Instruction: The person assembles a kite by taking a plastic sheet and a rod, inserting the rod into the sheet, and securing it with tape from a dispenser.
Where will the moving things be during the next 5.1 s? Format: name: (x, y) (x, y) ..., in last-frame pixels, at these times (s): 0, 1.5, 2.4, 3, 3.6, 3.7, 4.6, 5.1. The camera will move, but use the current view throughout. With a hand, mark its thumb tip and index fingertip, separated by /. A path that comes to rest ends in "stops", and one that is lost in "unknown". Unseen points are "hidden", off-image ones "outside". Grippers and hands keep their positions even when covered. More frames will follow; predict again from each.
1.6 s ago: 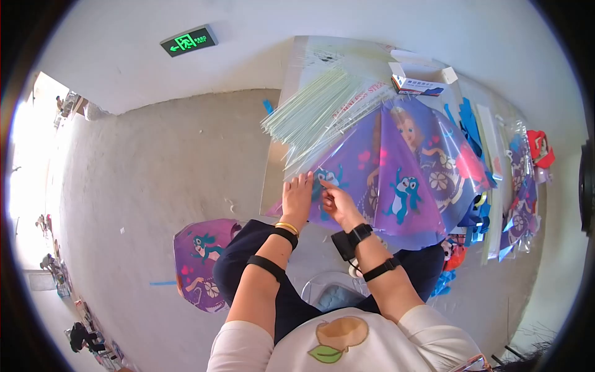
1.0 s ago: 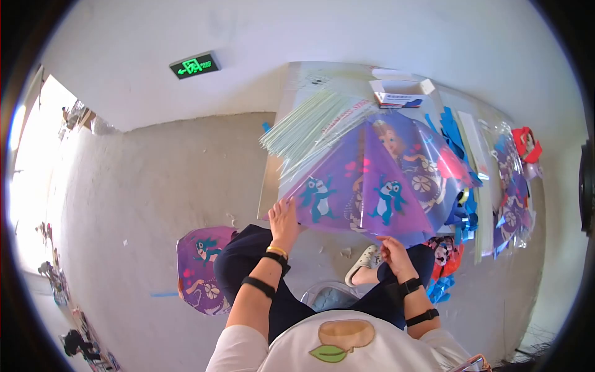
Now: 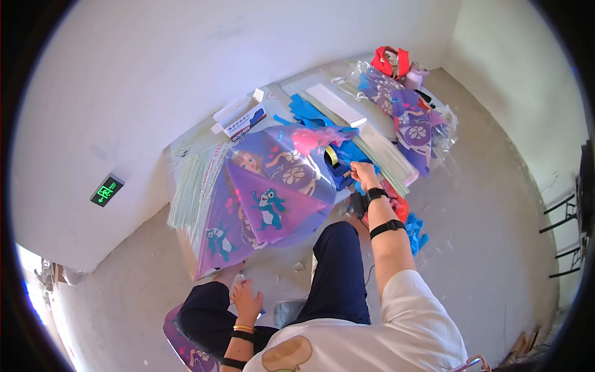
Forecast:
left hand: (259, 294)/(251, 280) (241, 280)/(231, 268) (208, 242)/(198, 230) (205, 234)/(199, 222) (203, 239)/(200, 222) (203, 238)/(200, 222) (190, 268)/(190, 266) (198, 273)/(195, 273)
right hand: (349, 163)/(351, 167) (354, 199)/(355, 203) (210, 220)/(206, 222) (210, 218)/(206, 222) (230, 224)/(226, 222) (239, 232)/(235, 230) (270, 243)/(263, 245) (279, 257)/(273, 260)

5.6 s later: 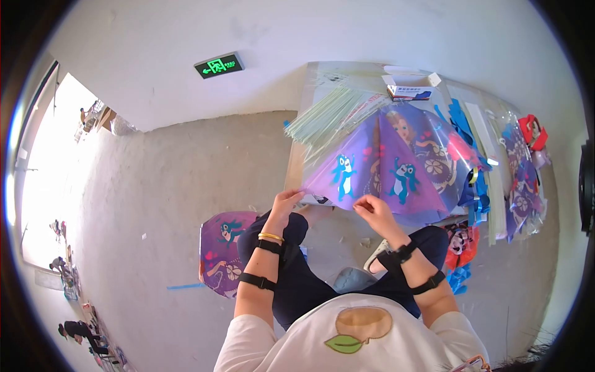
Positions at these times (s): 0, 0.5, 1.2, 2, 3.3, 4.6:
right hand: (357, 207)/(357, 206) (314, 189)/(315, 185) (316, 188)/(318, 187) (318, 183)/(316, 181) (338, 203)/(335, 201) (359, 218)/(358, 217)

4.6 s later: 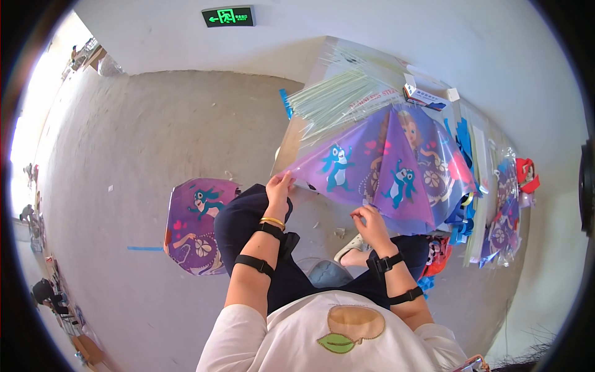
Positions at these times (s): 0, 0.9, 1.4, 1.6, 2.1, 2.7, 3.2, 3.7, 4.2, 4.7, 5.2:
purple printed kite sheet: (390, 166) (395, 167) (403, 168) (400, 166) (396, 163) (395, 160) stops
thin white kite rod: hidden hidden hidden hidden hidden hidden hidden (359, 135) (354, 146) (339, 151) (336, 152)
left hand: (288, 171)/(289, 172) (291, 176)/(294, 175) (383, 227)/(388, 219) (400, 241)/(406, 231) (337, 174)/(336, 167) (334, 128)/(332, 124) (337, 121)/(334, 121) (328, 152)/(326, 151) (327, 163)/(322, 155) (339, 204)/(336, 177) (334, 202)/(329, 177)
right hand: (356, 218)/(355, 216) (376, 235)/(375, 233) (396, 216)/(390, 211) (403, 215)/(404, 208) (421, 217)/(428, 210) (393, 211)/(393, 206) (393, 211)/(393, 206) (390, 212)/(390, 208) (376, 200)/(375, 196) (346, 149)/(345, 145) (342, 149)/(341, 146)

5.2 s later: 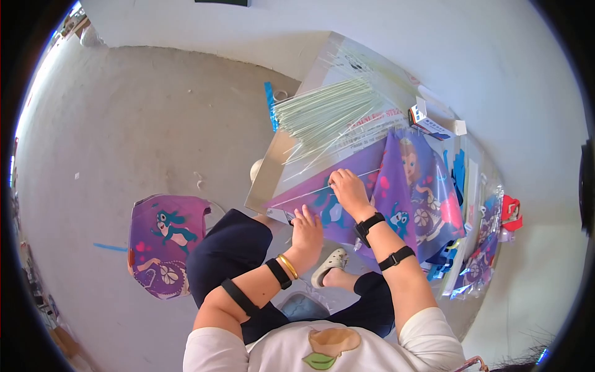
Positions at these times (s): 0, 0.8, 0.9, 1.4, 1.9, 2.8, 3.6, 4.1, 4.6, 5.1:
thin white kite rod: (326, 188) (332, 184) (330, 182) (325, 177) stops
left hand: (316, 243)/(314, 214) (312, 237)/(308, 210) (311, 233)/(309, 208) (305, 225)/(305, 204) (304, 223)/(304, 201) (312, 231)/(305, 202) (309, 227)/(304, 201) stops

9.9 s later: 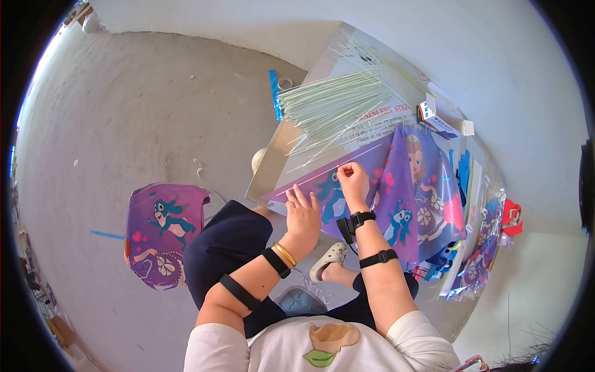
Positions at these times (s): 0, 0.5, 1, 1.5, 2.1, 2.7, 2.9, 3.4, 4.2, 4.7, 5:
thin white kite rod: (331, 169) (331, 169) (345, 159) (345, 159) (345, 159) (345, 159) (345, 159) hidden hidden hidden hidden
strip of clear tape: hidden hidden hidden hidden hidden (447, 271) (446, 281) (440, 305) (429, 307) (427, 307) (423, 309)
left hand: (316, 221)/(311, 193) (320, 222)/(314, 193) (323, 232)/(320, 202) (350, 281)/(352, 254) (352, 307)/(355, 283) (436, 281)/(447, 275) (438, 276)/(446, 272) (438, 277)/(447, 274) (434, 284)/(447, 278) (444, 270)/(440, 269) (439, 271)/(436, 271)
right hand: (340, 168)/(343, 171) (344, 167)/(346, 169) (421, 244)/(421, 244) (450, 267)/(451, 265) (447, 268)/(443, 271) (448, 274)/(443, 273) (444, 289)/(439, 291) (427, 331)/(426, 331) (415, 340)/(413, 340) (411, 339)/(409, 338) (408, 342)/(407, 341)

